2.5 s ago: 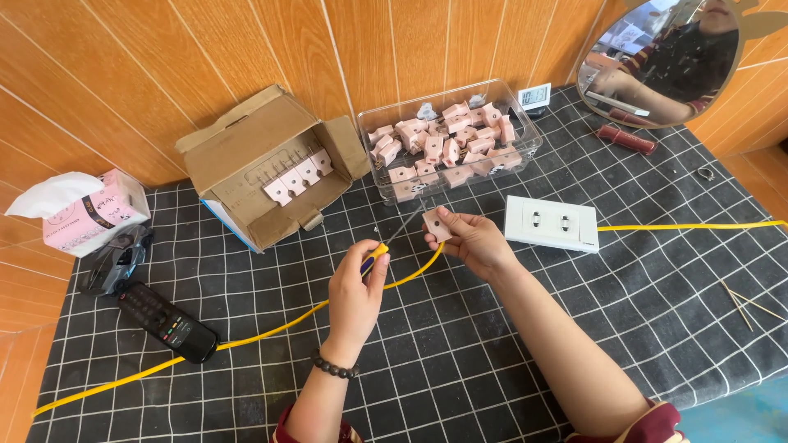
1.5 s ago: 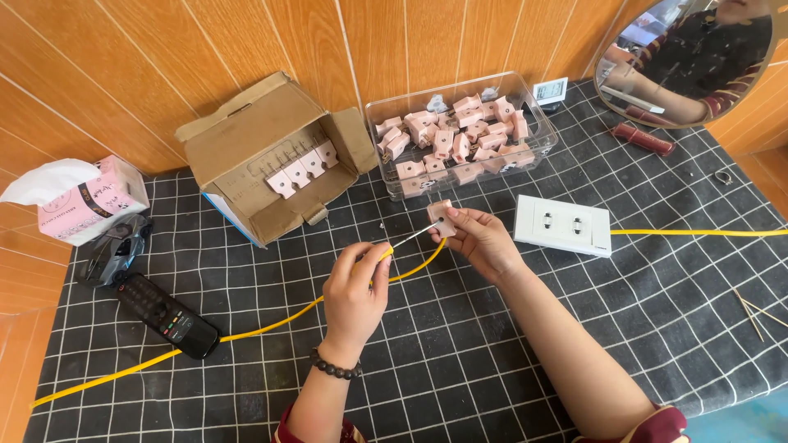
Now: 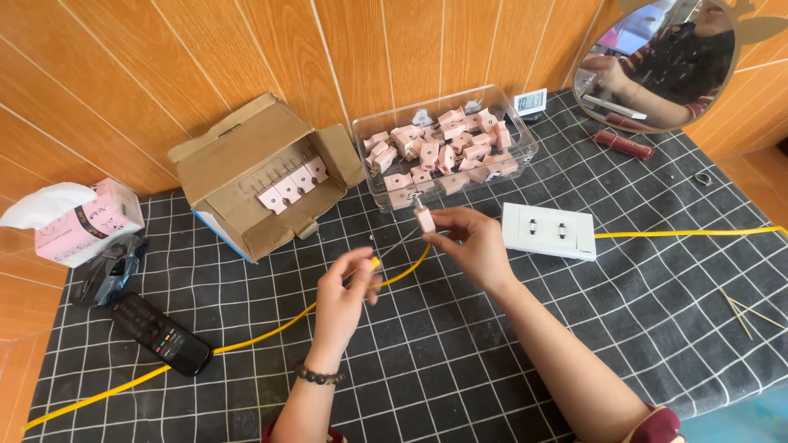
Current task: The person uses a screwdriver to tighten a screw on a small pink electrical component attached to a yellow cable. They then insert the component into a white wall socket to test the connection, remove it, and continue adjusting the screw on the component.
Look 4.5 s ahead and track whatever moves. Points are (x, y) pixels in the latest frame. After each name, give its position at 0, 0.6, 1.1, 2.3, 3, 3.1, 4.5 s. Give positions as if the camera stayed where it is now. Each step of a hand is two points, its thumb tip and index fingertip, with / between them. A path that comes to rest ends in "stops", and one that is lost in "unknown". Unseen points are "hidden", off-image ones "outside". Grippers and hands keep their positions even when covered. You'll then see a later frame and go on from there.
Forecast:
left hand: (365, 264)/(370, 251) (368, 267)/(359, 242) (369, 272)/(367, 252) (355, 262)/(366, 268) (372, 270)/(369, 255) (369, 270)/(372, 258) (375, 271)/(369, 250)

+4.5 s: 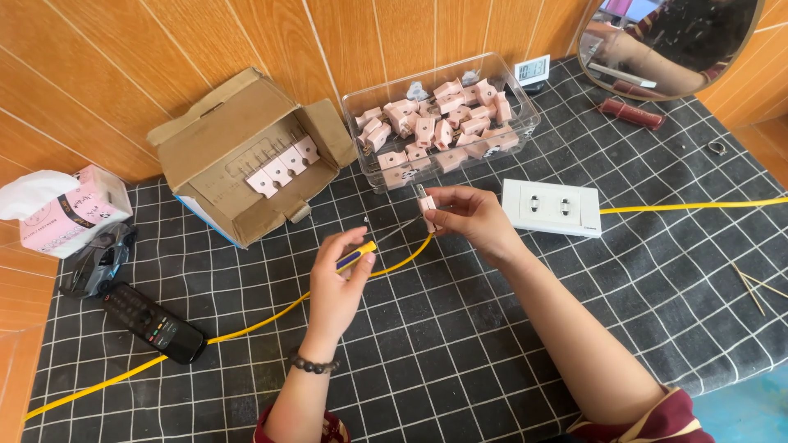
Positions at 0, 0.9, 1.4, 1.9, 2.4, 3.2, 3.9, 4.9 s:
left hand: (370, 252)/(363, 230) (358, 249)/(369, 247) (356, 245)/(367, 250) (355, 247)/(365, 248) (352, 245)/(365, 250) (355, 243)/(366, 244) (372, 249)/(366, 234) (342, 241)/(357, 241)

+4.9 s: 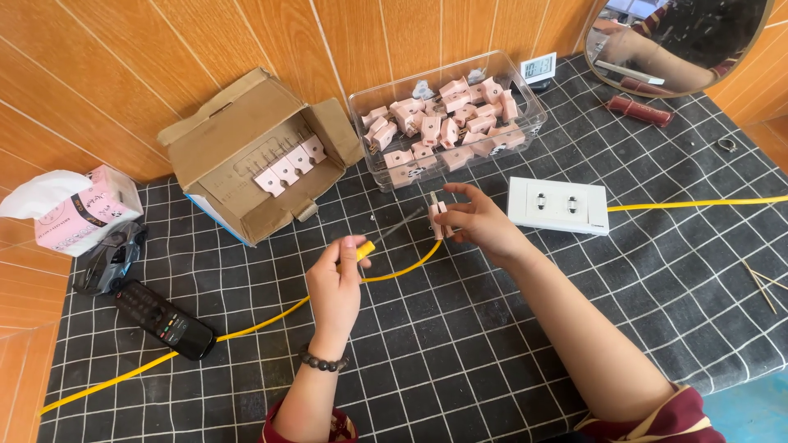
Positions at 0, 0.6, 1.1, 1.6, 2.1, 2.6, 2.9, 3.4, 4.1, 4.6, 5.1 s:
yellow and blue screwdriver: (364, 249) (400, 278) (403, 291) (404, 291) (404, 290) (404, 291) (403, 291) (403, 288) (409, 306) (398, 263) (382, 254)
yellow cable with stripped end: (289, 311) (296, 306) (298, 306) (297, 307) (297, 306) (298, 306) (296, 306) (295, 306) (290, 324) (288, 330) (283, 330)
pink plug casing half: (443, 215) (444, 233) (446, 219) (450, 216) (483, 209) (516, 201) stops
pink plug casing half: (435, 220) (425, 224) (449, 235) (449, 235) (449, 235) (445, 230) (451, 226) (460, 219) (476, 207) stops
white wall socket with yellow cord: (558, 206) (558, 206) (558, 206) (558, 206) (572, 199) (599, 194) stops
metal plug prong: (433, 198) (445, 208) (437, 198) (439, 199) (440, 202) (438, 197) (437, 198) (430, 195) (455, 226) (448, 228) (448, 231)
left hand: (349, 240)/(364, 240) (408, 283)/(403, 265) (412, 276)/(406, 265) (414, 276)/(407, 265) (413, 275)/(406, 264) (411, 273)/(405, 262) (412, 273)/(404, 262) (411, 271)/(404, 260) (423, 291)/(420, 281) (403, 272)/(404, 255) (378, 262)/(383, 251)
right hand: (438, 220)/(444, 190) (433, 213)/(427, 222) (447, 198)/(436, 210) (443, 219)/(441, 218) (463, 210)/(469, 214) (428, 250)/(442, 192) (439, 226)/(442, 188) (429, 203)/(425, 210) (461, 221)/(450, 216) (452, 227)/(442, 225) (450, 229)/(443, 227)

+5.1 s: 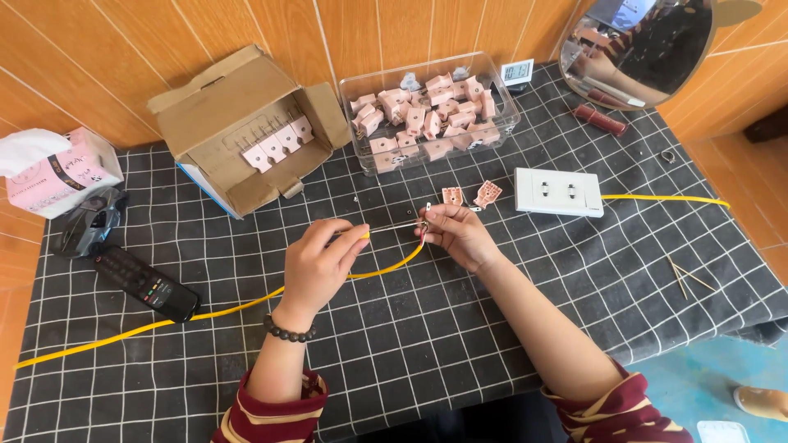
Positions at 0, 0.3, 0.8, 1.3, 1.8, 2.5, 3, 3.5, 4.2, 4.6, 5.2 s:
yellow and blue screwdriver: (366, 231) (364, 230) (364, 238) (364, 239) (364, 241) (376, 244) (401, 264) (393, 260) (398, 266) (399, 268) (382, 262)
yellow cable with stripped end: (268, 297) (270, 291) (275, 290) (274, 289) (274, 291) (275, 279) (283, 276) (275, 281) stops
pink plug casing half: (488, 193) (488, 193) (488, 193) (488, 193) (488, 193) (488, 193) (488, 193) (483, 199) (475, 206) (478, 207) (424, 251)
metal plug prong: (426, 215) (425, 213) (427, 213) (429, 213) (431, 214) (419, 199) (416, 225) (413, 253) (417, 256) (417, 258) (410, 254)
left hand: (362, 238)/(367, 229) (360, 238)/(375, 234) (356, 232)/(365, 233) (354, 223)/(365, 236) (374, 238)/(373, 239) (386, 246)/(376, 234) (401, 258)/(414, 243) (399, 261)/(405, 249) (403, 263)/(409, 254) (403, 266)/(410, 255) (400, 257)/(403, 251)
right hand: (428, 214)/(422, 211) (427, 212)/(423, 211) (425, 213)/(424, 211) (426, 213)/(425, 210) (431, 214)/(429, 210) (453, 197)/(451, 197) (405, 249)/(402, 244) (463, 204)/(474, 182) (464, 212)/(481, 193) (477, 217)/(479, 184) (411, 258)/(399, 253)

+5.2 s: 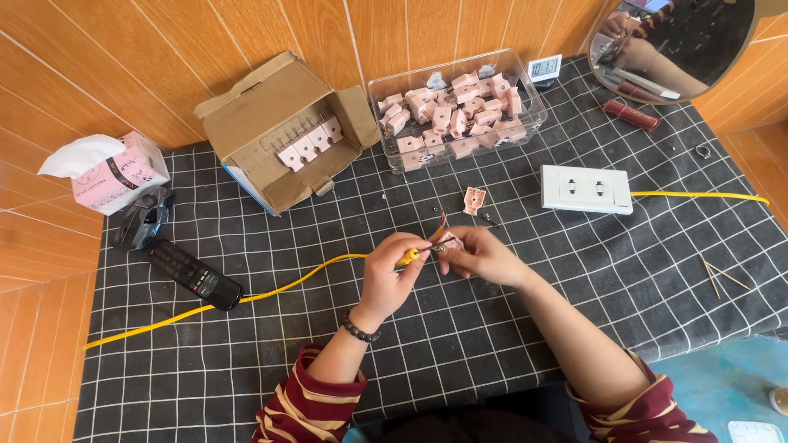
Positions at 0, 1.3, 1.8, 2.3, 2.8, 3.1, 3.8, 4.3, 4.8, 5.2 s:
yellow and blue screwdriver: (410, 255) (417, 255) (418, 256) (417, 255) (415, 253) (418, 255) (402, 227) (419, 235) (417, 236) (411, 236)
pink plug casing half: (451, 245) (450, 254) (448, 253) (449, 254) (449, 254) (442, 255) (469, 208) stops
metal plug prong: (437, 247) hidden hidden hidden hidden hidden (460, 204) stops
left hand: (427, 251)/(430, 245) (427, 258)/(432, 246) (425, 257)/(430, 247) (426, 257)/(430, 247) (424, 255)/(429, 245) (421, 253)/(428, 245) (406, 238)/(397, 220) (419, 238)/(418, 229) (410, 236)/(413, 239) (403, 233)/(410, 243)
right hand: (437, 251)/(426, 247) (426, 258)/(445, 276) (424, 261)/(444, 278) (424, 260)/(432, 274) (428, 258)/(436, 273) (428, 256)/(442, 275) (462, 203)/(463, 224) (465, 209)/(468, 215) stops

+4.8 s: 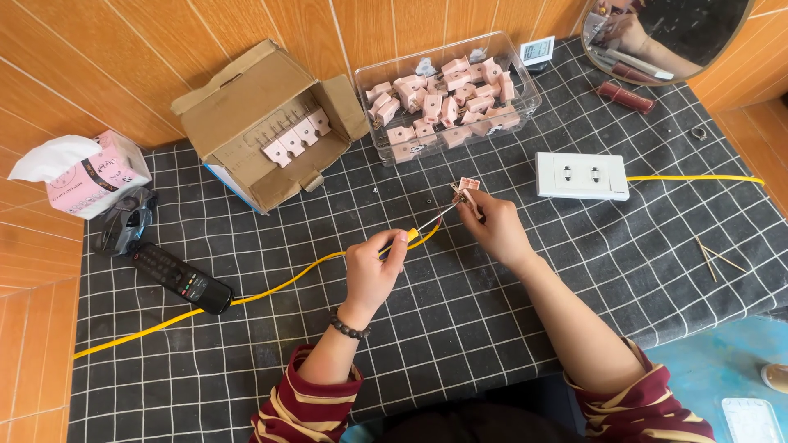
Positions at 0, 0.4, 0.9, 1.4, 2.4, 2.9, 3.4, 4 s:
yellow and blue screwdriver: (411, 234) (405, 233) (413, 232) (418, 232) (409, 225) (397, 216) (404, 251) (386, 251)
pink plug casing half: (470, 203) (469, 203) (473, 204) (471, 204) (507, 176) (495, 190) (472, 232) (468, 222)
metal plug prong: (457, 196) (455, 194) (459, 194) (458, 194) hidden hidden hidden (434, 247)
left hand: (404, 233)/(408, 236) (396, 230)/(404, 241) (409, 236)/(409, 221) (413, 240)/(423, 231) (402, 229)/(408, 218) (391, 219)/(399, 213) (424, 242)/(435, 231) (424, 249)/(427, 241)
right hand: (461, 205)/(463, 207) (461, 207)/(462, 204) (464, 208)/(466, 199) (462, 210)/(465, 201) (505, 169)/(494, 184) (492, 183)/(481, 192) (466, 219)/(438, 240) (467, 212)/(460, 234)

